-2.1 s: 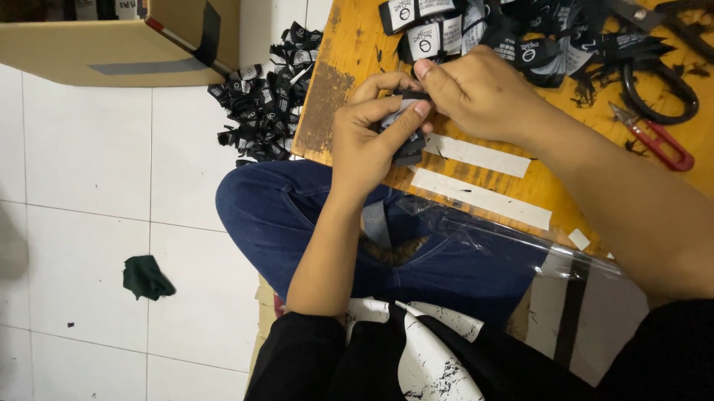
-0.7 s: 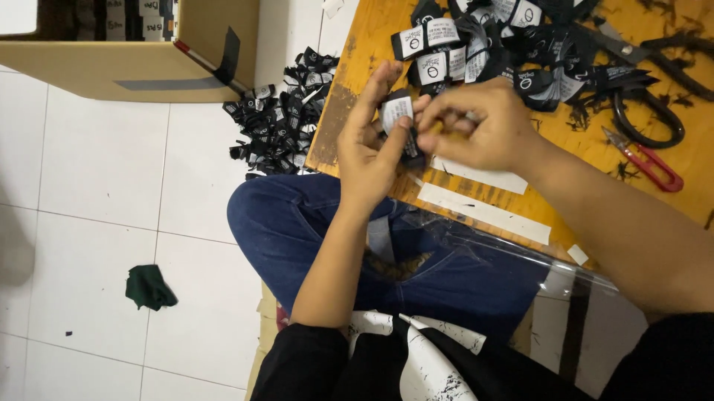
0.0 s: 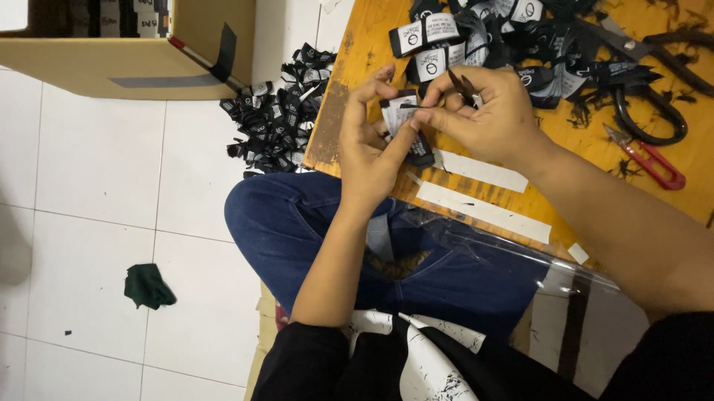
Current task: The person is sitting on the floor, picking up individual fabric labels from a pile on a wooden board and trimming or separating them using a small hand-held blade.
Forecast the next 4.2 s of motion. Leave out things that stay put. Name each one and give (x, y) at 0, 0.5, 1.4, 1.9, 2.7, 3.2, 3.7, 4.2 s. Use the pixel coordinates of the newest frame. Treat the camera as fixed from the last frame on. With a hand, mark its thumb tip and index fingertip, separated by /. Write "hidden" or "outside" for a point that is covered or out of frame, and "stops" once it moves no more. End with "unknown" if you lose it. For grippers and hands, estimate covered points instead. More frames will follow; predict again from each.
bundle of black and white fabric labels: (406, 126) (407, 135) (406, 141) (405, 141) (407, 141) (407, 142) stops
small black thread snips: (466, 89) (437, 103) (422, 107) (422, 108) stops
left hand: (416, 124)/(396, 91) (415, 121)/(417, 117) (417, 120)/(423, 127) stops
right hand: (420, 117)/(430, 108) (445, 79)/(443, 128) (426, 90)/(442, 131) (426, 89)/(447, 132) stops

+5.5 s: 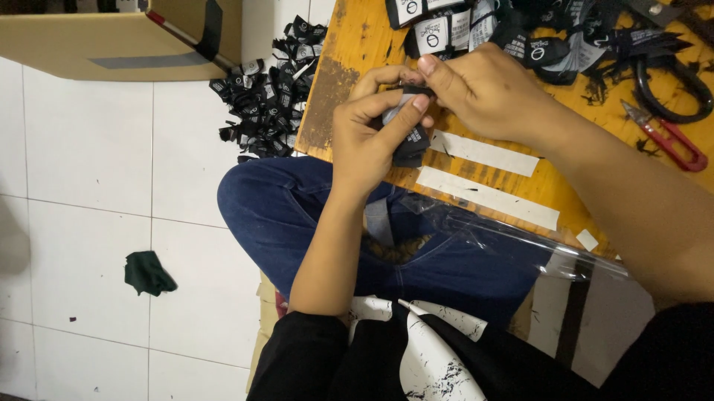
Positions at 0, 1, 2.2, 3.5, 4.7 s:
bundle of black and white fabric labels: (409, 128) (393, 101) (412, 114) stops
small black thread snips: (426, 90) (470, 109) (472, 65) (433, 82) hidden
left hand: (426, 105)/(428, 105) (400, 99)/(375, 38) (417, 101)/(420, 90) (411, 97)/(416, 91) (417, 96)/(424, 95)
right hand: (427, 64)/(452, 116) (426, 138)/(421, 127) (425, 93)/(431, 83) (441, 65)/(444, 105) (432, 65)/(457, 113)

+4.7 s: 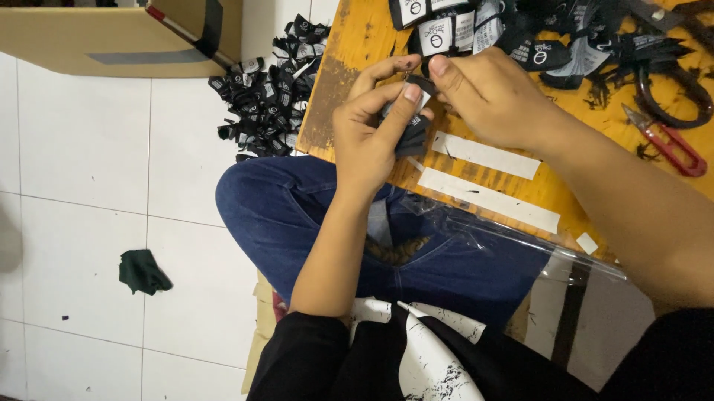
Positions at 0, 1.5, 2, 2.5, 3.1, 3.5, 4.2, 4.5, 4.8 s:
small black thread snips: hidden (473, 61) (457, 76) (433, 87) hidden hidden (429, 84) stops
left hand: (419, 96)/(426, 95) (416, 101)/(401, 80) (413, 98)/(416, 95) (415, 97)/(415, 92) (413, 98)/(416, 91) (414, 98)/(417, 94) stops
right hand: (435, 65)/(458, 113) (425, 90)/(435, 79) (475, 38)/(445, 107) (433, 67)/(456, 114) (432, 70)/(464, 117) (431, 69)/(462, 117) (430, 70)/(461, 117) (432, 67)/(452, 114) (434, 67)/(449, 110)

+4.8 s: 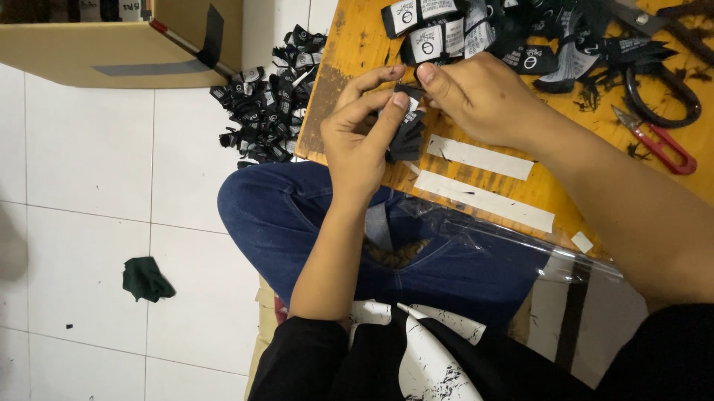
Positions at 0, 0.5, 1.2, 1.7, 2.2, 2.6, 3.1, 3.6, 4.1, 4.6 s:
bundle of black and white fabric labels: (406, 123) (407, 123) (409, 125) (409, 126) (412, 127) (417, 130) (412, 117) (409, 108) (407, 108) (417, 118)
small black thread snips: (421, 88) (421, 89) (421, 91) (440, 70) (449, 68) (461, 51) (466, 58) (464, 53) (470, 51) (472, 60)
left hand: (403, 103)/(408, 101) (403, 104)/(409, 99) (408, 105)/(411, 101) (408, 105)/(411, 104) (413, 105)/(413, 99) (422, 112)/(420, 106) (400, 103)/(413, 86) (403, 104)/(381, 55) (394, 98)/(376, 60) (409, 109)/(413, 91)
right hand: (423, 72)/(441, 113) (422, 73)/(451, 120) (422, 71)/(447, 118) (449, 42)/(444, 104) (424, 77)/(421, 78) (428, 73)/(426, 71) (429, 95)/(433, 81) (422, 97)/(434, 78) (425, 92)/(434, 80) (429, 99)/(438, 87)

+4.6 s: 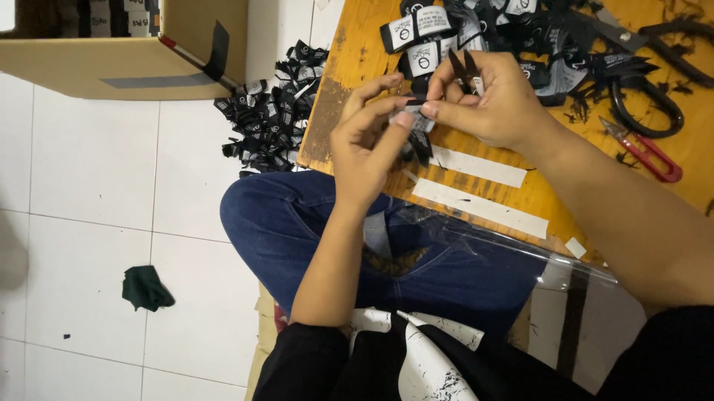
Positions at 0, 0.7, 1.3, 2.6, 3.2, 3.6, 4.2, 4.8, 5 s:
bundle of black and white fabric labels: (415, 129) (412, 136) (407, 131) (409, 135) (404, 125) (399, 124) (410, 122) (415, 135) (412, 136)
small black thread snips: (466, 75) (459, 76) (434, 99) hidden (455, 76) (462, 104) (460, 76) (462, 76) (443, 93)
left hand: (408, 121)/(411, 103) (419, 127)/(417, 116) (406, 117)/(408, 107) (409, 119)/(410, 110) (407, 119)/(407, 106) (394, 111)/(400, 88) (396, 108)/(385, 84) (415, 119)/(417, 109) (409, 118)/(414, 114)
right hand: (427, 111)/(435, 99) (424, 106)/(427, 103) (433, 77)/(430, 116) (421, 87)/(439, 128) (422, 114)/(426, 88) (423, 138)/(421, 128) (422, 108)/(428, 96) (427, 109)/(433, 100) (455, 60)/(433, 115)

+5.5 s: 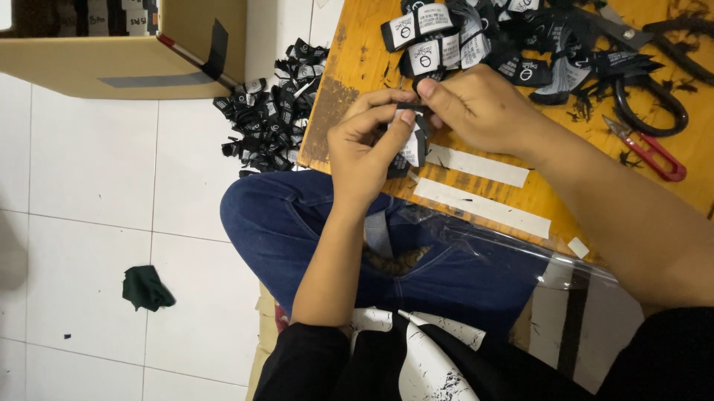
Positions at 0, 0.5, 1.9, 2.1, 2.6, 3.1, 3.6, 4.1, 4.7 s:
bundle of black and white fabric labels: (411, 138) (410, 138) (408, 138) (408, 138) (408, 138) (409, 138) (411, 131) (413, 121) (419, 126)
small black thread snips: (422, 107) (421, 106) (420, 108) (420, 107) (420, 111) (420, 109) (454, 78) (455, 71) (460, 70)
left hand: (410, 119)/(412, 115) (409, 121)/(413, 117) (405, 117)/(412, 114) (406, 117)/(411, 111) (406, 117)/(413, 114) (405, 118)/(412, 112) (377, 109)/(410, 107) (407, 119)/(389, 74) (403, 113)/(404, 101)
right hand: (424, 87)/(437, 125) (422, 87)/(439, 127) (419, 88)/(440, 126) (421, 85)/(439, 125) (419, 86)/(447, 131) (419, 86)/(448, 130) (419, 114)/(416, 97) (419, 112)/(426, 86) (427, 101)/(430, 92)

